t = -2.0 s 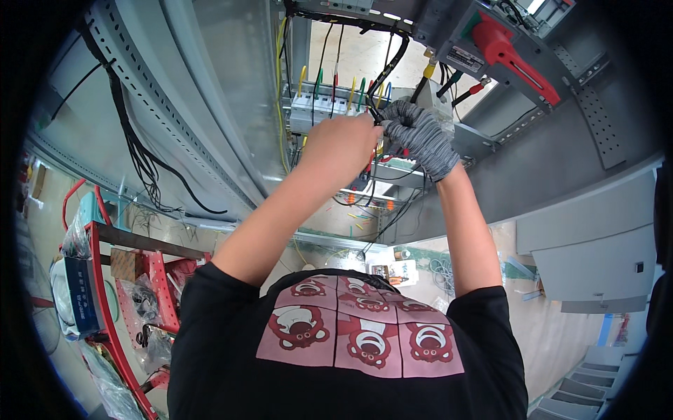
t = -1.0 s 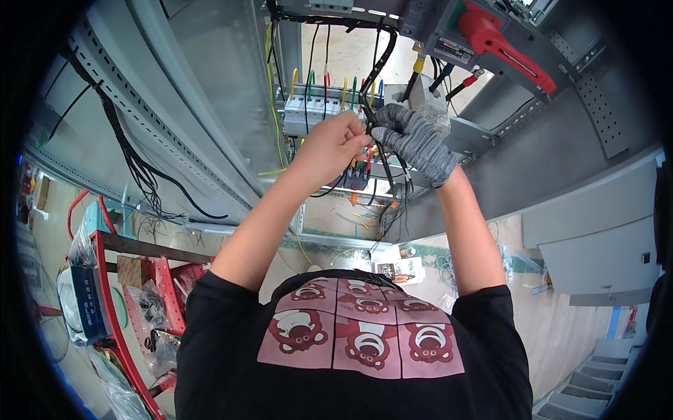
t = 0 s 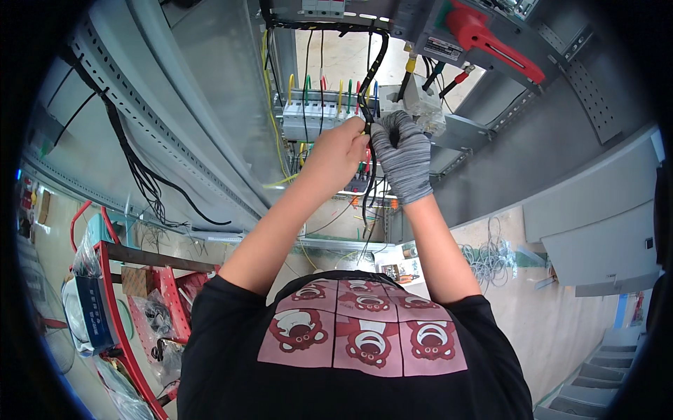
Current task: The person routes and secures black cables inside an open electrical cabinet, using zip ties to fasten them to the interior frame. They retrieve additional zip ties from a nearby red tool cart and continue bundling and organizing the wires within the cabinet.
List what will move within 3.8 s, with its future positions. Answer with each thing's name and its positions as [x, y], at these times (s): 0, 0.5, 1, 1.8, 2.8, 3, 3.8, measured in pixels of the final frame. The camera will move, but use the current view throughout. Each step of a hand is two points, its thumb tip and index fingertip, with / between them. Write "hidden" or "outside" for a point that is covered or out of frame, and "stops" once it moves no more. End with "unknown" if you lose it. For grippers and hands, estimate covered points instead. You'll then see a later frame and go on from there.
left hand: [363, 141]/[358, 142] [359, 141]/[359, 132] [367, 143]/[370, 126] [368, 118]/[352, 131] [358, 124]/[371, 121] [359, 126]/[370, 120] [360, 137]/[375, 135]
right hand: [376, 130]/[382, 124] [369, 134]/[373, 124] [380, 132]/[387, 126] [376, 127]/[384, 119] [371, 128]/[371, 123] [378, 130]/[372, 121] [348, 104]/[350, 114]

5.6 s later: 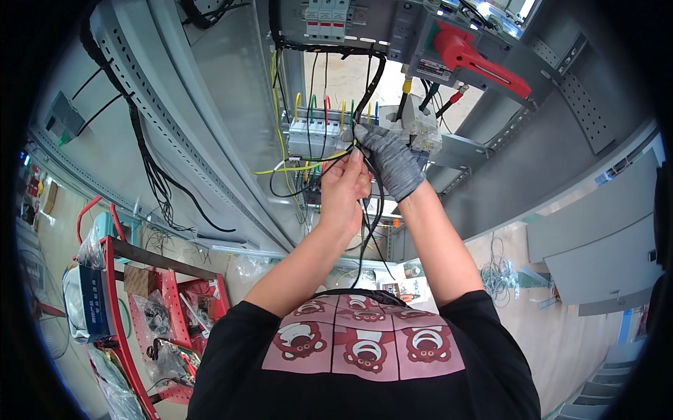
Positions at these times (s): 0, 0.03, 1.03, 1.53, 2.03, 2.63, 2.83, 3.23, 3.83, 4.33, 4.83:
black cable bundle: [356, 145] [358, 146] [363, 153] [359, 154] [355, 160] [357, 155] [359, 159] [354, 157] [354, 157] [353, 157] [355, 166]
left hand: [357, 152]/[359, 166] [357, 153]/[360, 167] [357, 161]/[364, 148] [355, 160]/[356, 160] [372, 185]/[379, 197] [365, 169]/[360, 170] [362, 176]/[357, 180] [364, 169]/[359, 176] [366, 168]/[362, 172] [358, 168]/[357, 179] [355, 215]/[360, 224]
right hand: [358, 129]/[355, 141] [358, 129]/[355, 142] [372, 162]/[373, 151] [364, 158]/[362, 163] [355, 156]/[360, 160] [360, 157]/[370, 156] [360, 155]/[373, 155] [356, 157]/[368, 156] [353, 157]/[366, 155] [350, 158]/[361, 152] [352, 162]/[367, 161]

